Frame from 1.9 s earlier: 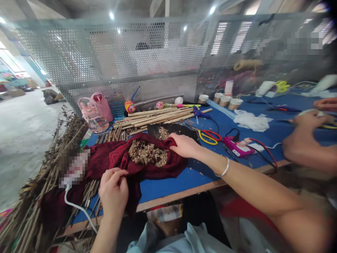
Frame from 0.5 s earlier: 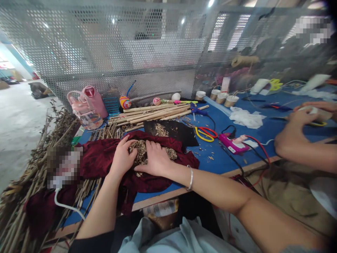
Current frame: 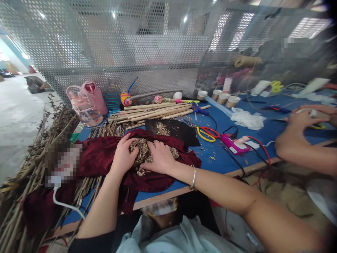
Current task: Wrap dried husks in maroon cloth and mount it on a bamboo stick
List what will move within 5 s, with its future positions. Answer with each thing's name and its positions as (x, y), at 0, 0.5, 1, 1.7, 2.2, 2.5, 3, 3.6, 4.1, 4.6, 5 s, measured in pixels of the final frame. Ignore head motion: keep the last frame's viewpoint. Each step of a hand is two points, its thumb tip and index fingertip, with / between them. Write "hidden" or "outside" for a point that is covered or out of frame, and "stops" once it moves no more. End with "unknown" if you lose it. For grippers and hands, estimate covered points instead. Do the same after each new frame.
maroon cloth: (151, 176) (151, 176) (153, 175) (152, 179) (150, 178) (151, 179) (151, 178) (155, 176) (158, 171) (156, 174) (151, 177)
pile of dried husks: (144, 154) (148, 154) (152, 154) (148, 152) (148, 155) (148, 156) (147, 154) (154, 154) (154, 156) (144, 155) (147, 150)
left hand: (136, 147)/(137, 139) (139, 148)/(138, 139) (147, 151)/(152, 142) (143, 146)/(145, 138) stops
right hand: (144, 165)/(149, 144) (156, 161)/(154, 142) (153, 152)/(152, 135) (148, 172)/(144, 164) (153, 156)/(152, 144) (147, 168)/(151, 153) (150, 169)/(149, 164) (156, 138)/(157, 140) (163, 126)/(162, 127) (148, 160)/(150, 161) (149, 173)/(148, 172)

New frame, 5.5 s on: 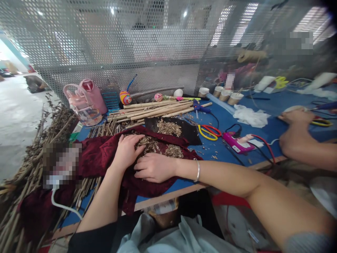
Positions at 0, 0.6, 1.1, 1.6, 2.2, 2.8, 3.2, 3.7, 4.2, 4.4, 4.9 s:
maroon cloth: (151, 181) (156, 181) (152, 175) (152, 179) (152, 177) (150, 174) (151, 170) (152, 168) (152, 168) (151, 173) (149, 180)
pile of dried husks: (150, 148) (140, 149) (139, 151) (140, 147) (141, 151) (138, 150) (138, 149) (145, 151) (145, 151) (145, 151) (141, 146)
left hand: (144, 146)/(145, 136) (144, 203)/(153, 196) (142, 195)/(144, 187) (141, 197)/(143, 203) (142, 197)/(142, 207) (155, 183)/(159, 182) (156, 182)/(159, 182) (155, 182)/(159, 182) (156, 181)/(160, 182) (155, 189)/(157, 181) (138, 184)/(113, 162)
right hand: (144, 178)/(141, 175) (143, 170)/(135, 176) (155, 163)/(155, 165) (142, 171)/(141, 172) (161, 162)/(156, 166) (143, 169)/(147, 153) (150, 158)/(148, 158) (163, 124)/(162, 124) (165, 130)/(162, 126) (165, 128)/(164, 127) (141, 171)/(139, 170)

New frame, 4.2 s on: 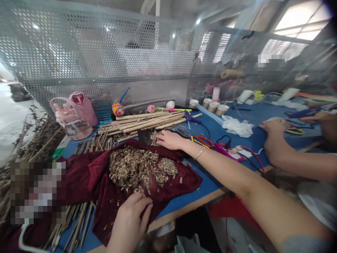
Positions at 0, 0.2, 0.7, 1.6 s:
maroon cloth: (145, 186) (143, 193) (142, 201) (148, 189)
pile of dried husks: (137, 168) (137, 168) (133, 160) (139, 165)
left hand: (149, 202)/(154, 202) (148, 212)/(150, 202) (130, 206)/(101, 182) (128, 189)/(123, 177)
right hand: (158, 142)/(156, 137) (158, 141)/(157, 139) (133, 190)/(130, 189) (180, 169)/(184, 166)

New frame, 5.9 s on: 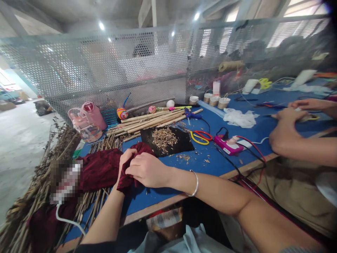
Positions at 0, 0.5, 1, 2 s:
maroon cloth: (137, 162) (147, 162) (148, 167) hidden
right hand: (131, 175)/(128, 174) (162, 146)/(156, 145) (150, 144)/(148, 146) (170, 154)/(157, 137)

